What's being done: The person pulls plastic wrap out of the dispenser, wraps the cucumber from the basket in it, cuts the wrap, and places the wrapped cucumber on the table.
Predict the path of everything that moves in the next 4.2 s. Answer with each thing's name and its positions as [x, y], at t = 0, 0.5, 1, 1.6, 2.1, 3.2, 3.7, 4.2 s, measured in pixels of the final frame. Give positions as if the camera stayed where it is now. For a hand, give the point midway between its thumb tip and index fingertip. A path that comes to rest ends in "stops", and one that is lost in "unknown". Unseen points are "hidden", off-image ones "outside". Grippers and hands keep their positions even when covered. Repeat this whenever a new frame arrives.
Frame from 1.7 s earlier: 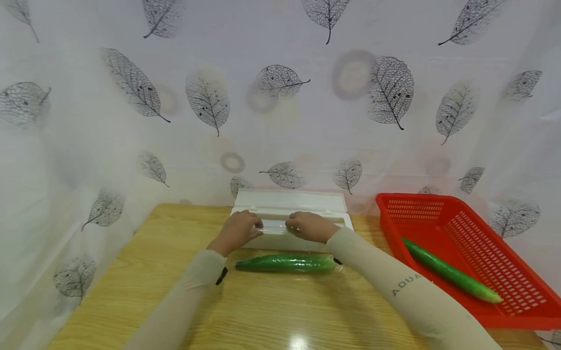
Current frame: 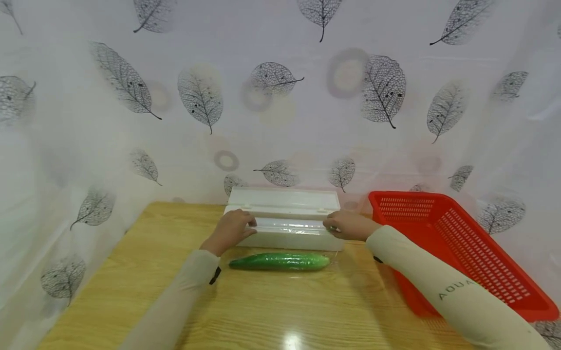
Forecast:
green cucumber: [280, 262] [280, 262] [280, 262] [280, 262] [280, 262] [281, 260] [278, 276] [284, 288]
clear plastic wrap sheet: [283, 248] [283, 248] [283, 248] [283, 248] [283, 248] [283, 250] [283, 262] [288, 274]
left hand: [255, 231] [255, 231] [255, 231] [255, 231] [256, 231] [256, 230] [255, 228] [278, 286]
right hand: [328, 233] [335, 233] [336, 233] [341, 233] [338, 231] [291, 261] [296, 271] [301, 289]

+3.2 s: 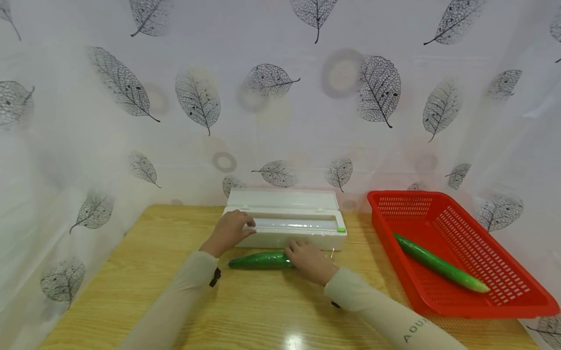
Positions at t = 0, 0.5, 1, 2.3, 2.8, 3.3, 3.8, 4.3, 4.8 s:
green cucumber: [280, 261] [277, 276] [283, 288] [284, 290] [284, 288] [284, 285] [284, 282] [284, 279] [284, 276]
clear plastic wrap sheet: [281, 250] [282, 262] [287, 274] stops
left hand: [254, 231] [253, 229] [277, 286] [273, 295] [273, 292] [274, 287] [273, 283] [274, 280] [275, 277]
right hand: [289, 261] [294, 271] [300, 289] [299, 291] [300, 291] [300, 289] [300, 284] [300, 279] [300, 277]

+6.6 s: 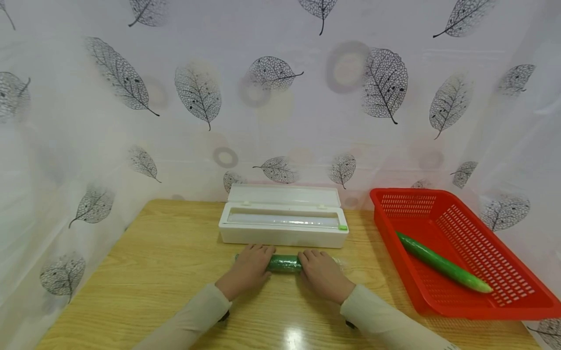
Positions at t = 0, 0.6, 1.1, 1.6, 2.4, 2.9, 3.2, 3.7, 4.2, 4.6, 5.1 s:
green cucumber: [286, 263] [286, 261] [285, 264] [286, 275] [286, 269] [286, 267] [287, 269] [288, 265] stops
clear plastic wrap sheet: [286, 263] [286, 261] [285, 264] [286, 275] [286, 269] [286, 267] [287, 269] [288, 265] stops
left hand: [273, 263] [271, 260] [269, 263] [269, 273] [269, 271] [268, 269] [264, 267] [263, 266] [263, 265] [261, 264] [258, 258]
right hand: [301, 265] [302, 263] [305, 265] [307, 276] [308, 264] [312, 262] [314, 266] [321, 268] [321, 268] [320, 268] [320, 264]

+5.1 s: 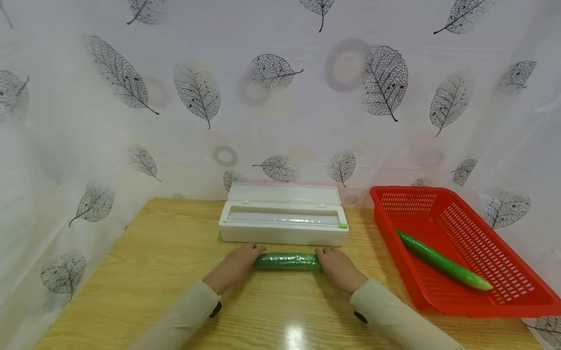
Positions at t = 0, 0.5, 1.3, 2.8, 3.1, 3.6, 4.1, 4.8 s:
right hand: [320, 262] [323, 264] [334, 264] [326, 258] [330, 269] [327, 262] stops

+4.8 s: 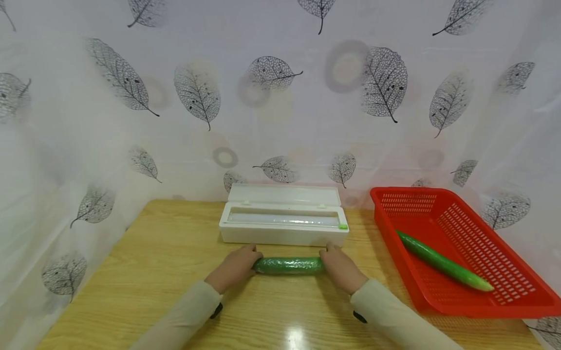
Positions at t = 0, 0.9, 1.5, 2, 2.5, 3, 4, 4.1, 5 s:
left hand: [259, 269] [253, 264] [248, 263] [247, 259] [250, 257] [251, 255] [252, 258] [253, 256] [252, 263]

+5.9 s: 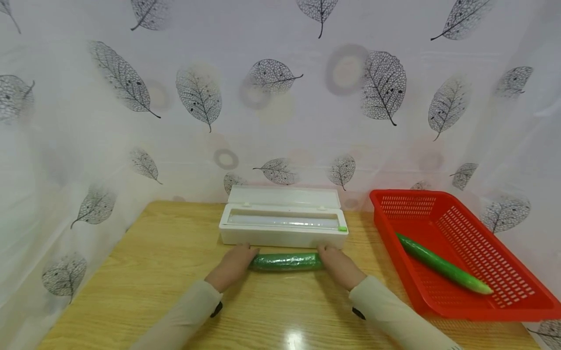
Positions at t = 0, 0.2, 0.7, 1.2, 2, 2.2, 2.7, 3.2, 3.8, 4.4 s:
green cucumber: [285, 262] [285, 261] [286, 260] [286, 262] [282, 265] [281, 264] [265, 270] [224, 264] [175, 233] [161, 232]
clear plastic wrap sheet: [285, 262] [285, 261] [286, 260] [286, 262] [284, 265] [283, 264] [267, 270] [226, 264] [176, 232] [162, 231]
left hand: [252, 258] [250, 259] [254, 258] [251, 262] [279, 269] [280, 268] [262, 271] [227, 267] [177, 237] [164, 235]
right hand: [323, 257] [323, 257] [321, 256] [321, 258] [322, 237] [333, 220] [338, 219] stops

